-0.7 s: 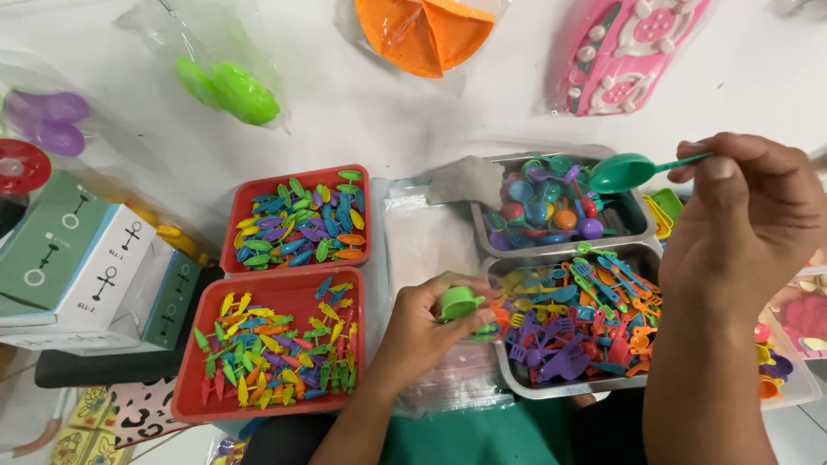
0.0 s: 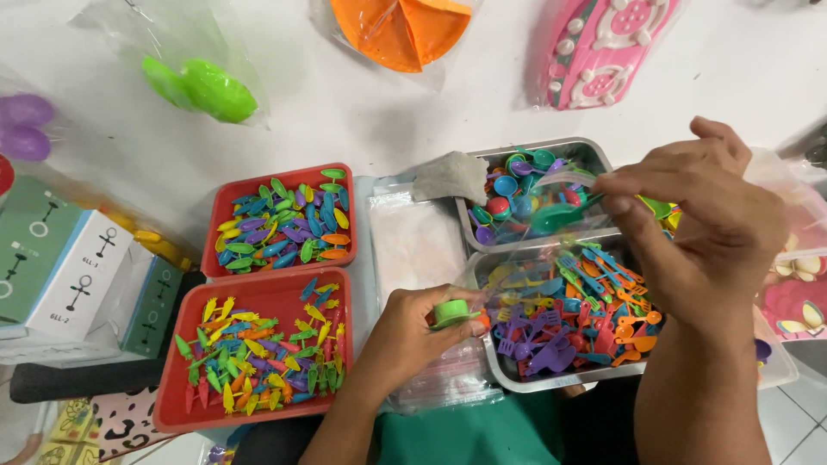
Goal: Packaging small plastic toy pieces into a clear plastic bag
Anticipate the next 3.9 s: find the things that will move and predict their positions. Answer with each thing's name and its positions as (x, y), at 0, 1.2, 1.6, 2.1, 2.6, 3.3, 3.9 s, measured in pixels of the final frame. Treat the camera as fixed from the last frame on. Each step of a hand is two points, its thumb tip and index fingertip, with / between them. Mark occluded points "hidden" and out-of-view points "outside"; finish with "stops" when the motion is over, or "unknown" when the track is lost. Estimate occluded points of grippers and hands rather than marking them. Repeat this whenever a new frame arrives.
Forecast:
clear plastic bag of toy pieces: (491, 294) (454, 298) (444, 277) (430, 267) (419, 271) (478, 281) (439, 248)
teal toy pan: (556, 218) (470, 295) (465, 274) (447, 272) (436, 270) (494, 272) (447, 236)
left hand: (483, 327)/(486, 301) (467, 312)/(465, 283) (403, 262)/(423, 239) (378, 252)/(350, 216) (378, 250)/(371, 244) (471, 311)/(463, 274) (424, 267)/(439, 243)
right hand: (608, 189)/(607, 191) (486, 240)/(478, 194) (482, 242)/(474, 229) (477, 240)/(497, 193) (470, 238)/(476, 223) (503, 207)/(506, 212) (464, 265)/(465, 243)

